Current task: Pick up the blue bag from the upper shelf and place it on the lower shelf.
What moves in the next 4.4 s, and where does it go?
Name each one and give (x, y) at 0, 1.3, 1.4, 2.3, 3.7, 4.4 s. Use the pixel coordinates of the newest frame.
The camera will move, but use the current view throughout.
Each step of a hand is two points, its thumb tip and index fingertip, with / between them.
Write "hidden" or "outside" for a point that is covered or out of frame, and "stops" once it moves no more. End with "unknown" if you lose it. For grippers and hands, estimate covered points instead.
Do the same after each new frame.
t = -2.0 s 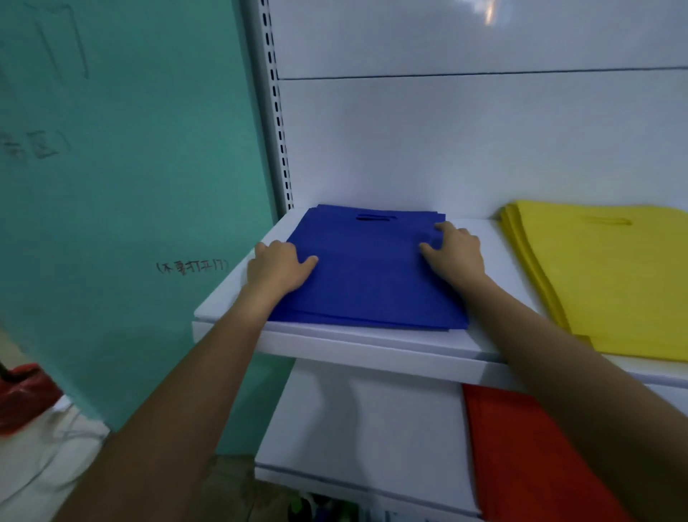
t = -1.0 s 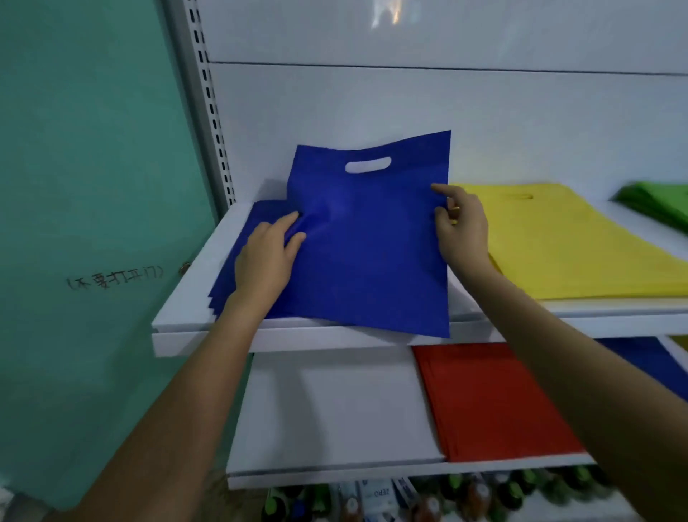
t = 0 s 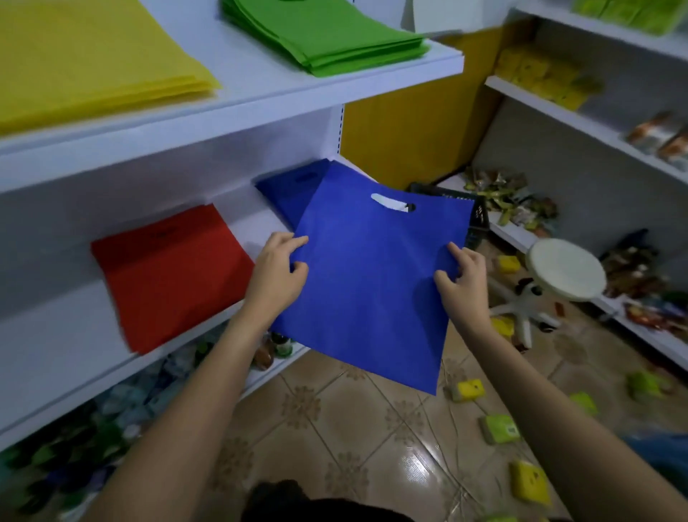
blue non-woven bag: (373, 274) (318, 214) (316, 215) (324, 200) stops
left hand: (296, 257)/(302, 233) (296, 229)/(288, 218) (297, 230)/(287, 221) (260, 366)/(236, 368) outside outside
right hand: (440, 263)/(452, 239) (364, 185)/(353, 178) (362, 187)/(350, 178) (256, 316)/(234, 306) outside outside

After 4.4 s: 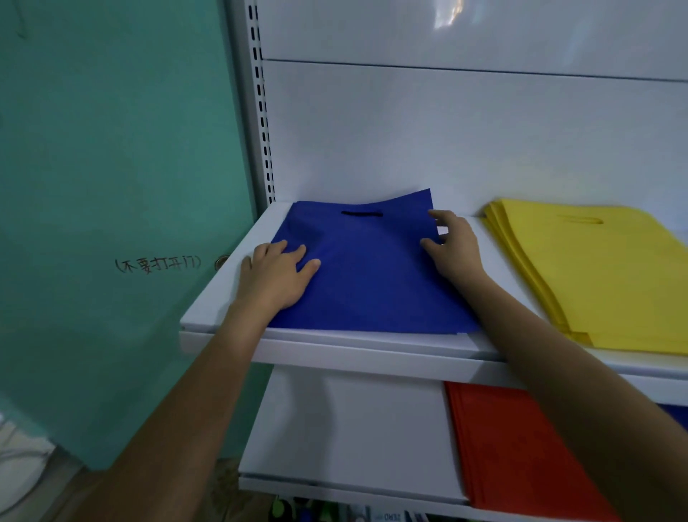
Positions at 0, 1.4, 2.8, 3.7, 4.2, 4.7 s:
blue non-woven bag: (363, 267) outside outside (659, 413) stops
left hand: (316, 258)/(300, 239) outside outside outside outside outside/(317, 479)
right hand: (426, 238)/(431, 211) outside outside outside outside (458, 423)/(428, 358)

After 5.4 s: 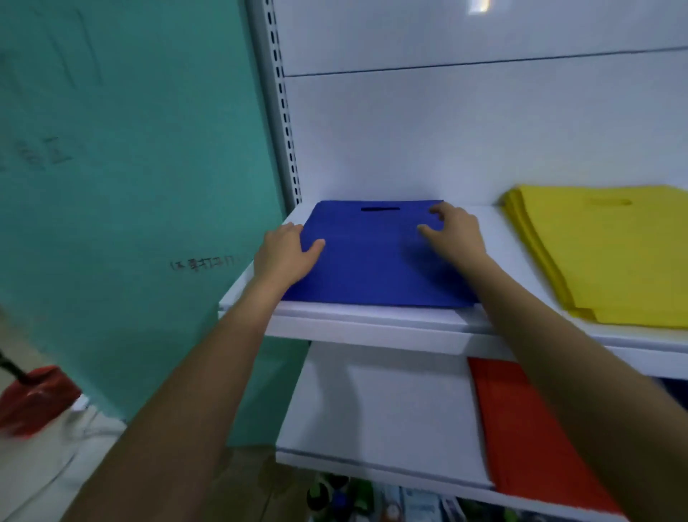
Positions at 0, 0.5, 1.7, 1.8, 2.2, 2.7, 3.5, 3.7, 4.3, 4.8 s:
blue non-woven bag: (376, 250) (377, 253) (670, 384) outside outside outside outside outside outside outside
left hand: (320, 238)/(300, 240) (328, 246)/(312, 232) (555, 335)/(553, 289) (636, 400)/(630, 347) outside outside outside outside outside outside
right hand: (420, 225)/(430, 210) (431, 237)/(447, 223) outside outside outside outside outside outside outside outside

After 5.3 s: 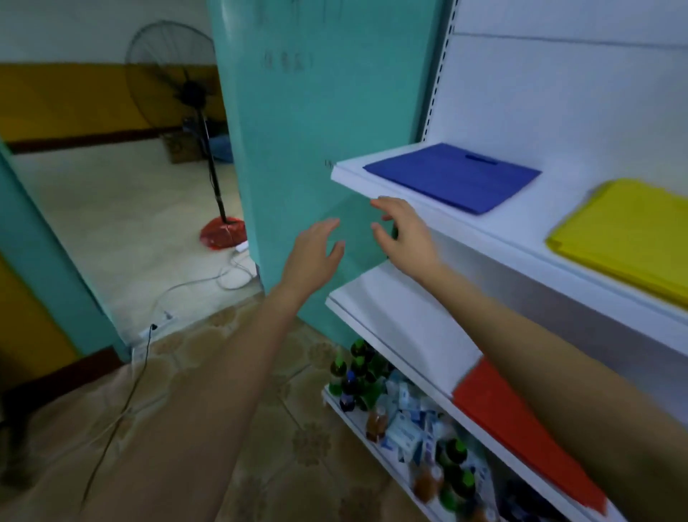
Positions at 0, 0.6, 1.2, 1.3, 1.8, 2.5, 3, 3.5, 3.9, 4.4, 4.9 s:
blue non-woven bag: (454, 175) (454, 175) (454, 175) (455, 180) (467, 168) (605, 314) outside outside outside outside outside
left hand: (343, 242)/(333, 224) (404, 155)/(409, 142) (422, 162)/(420, 154) (422, 161)/(423, 154) (423, 147)/(435, 135) (519, 257)/(539, 226) outside outside outside outside outside
right hand: (376, 227)/(374, 205) (480, 166)/(490, 157) (495, 182)/(515, 173) (499, 180)/(514, 167) (512, 170)/(510, 156) outside outside outside outside outside outside

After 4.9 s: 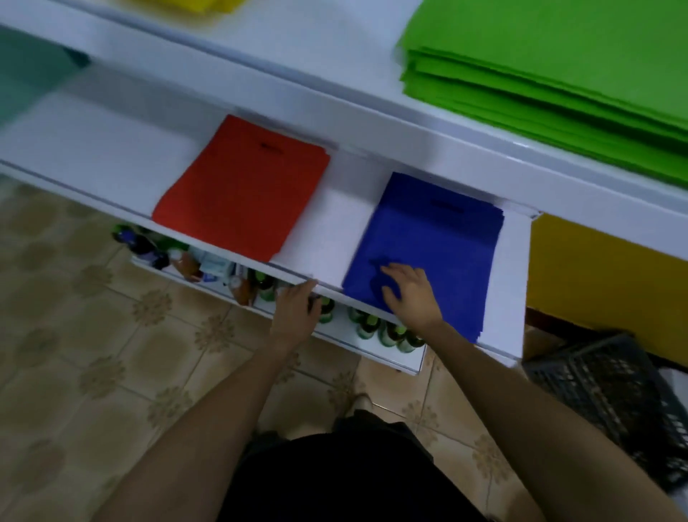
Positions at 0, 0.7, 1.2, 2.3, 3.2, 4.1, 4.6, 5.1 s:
blue non-woven bag: outside outside outside outside outside outside (158, 419) (268, 411)
left hand: (318, 299)/(313, 292) outside outside outside outside outside (99, 330)/(97, 330) (216, 353)/(211, 354)
right hand: (386, 285)/(385, 265) outside outside outside outside outside outside (348, 481)/(352, 475)

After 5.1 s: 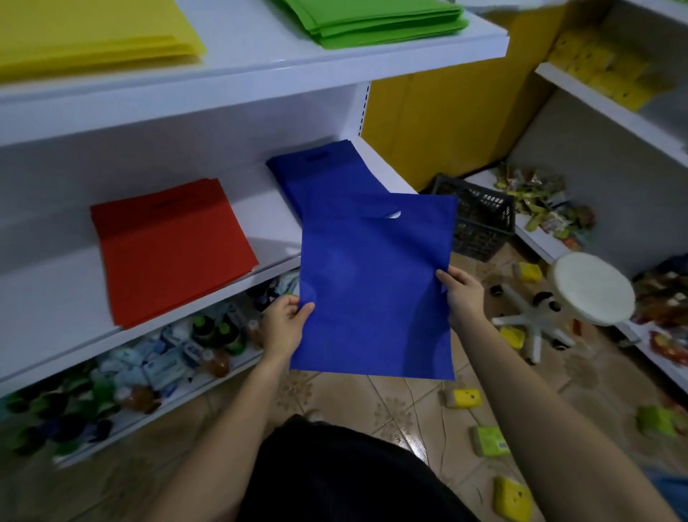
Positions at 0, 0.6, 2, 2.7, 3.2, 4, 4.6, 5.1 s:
blue non-woven bag: (375, 285) (359, 205) (268, 185) stops
left hand: (311, 303)/(309, 309) (308, 241)/(310, 236) (284, 306)/(280, 312) outside unknown
right hand: (436, 270)/(435, 266) (396, 194)/(395, 195) (300, 245)/(293, 238) outside outside outside outside outside

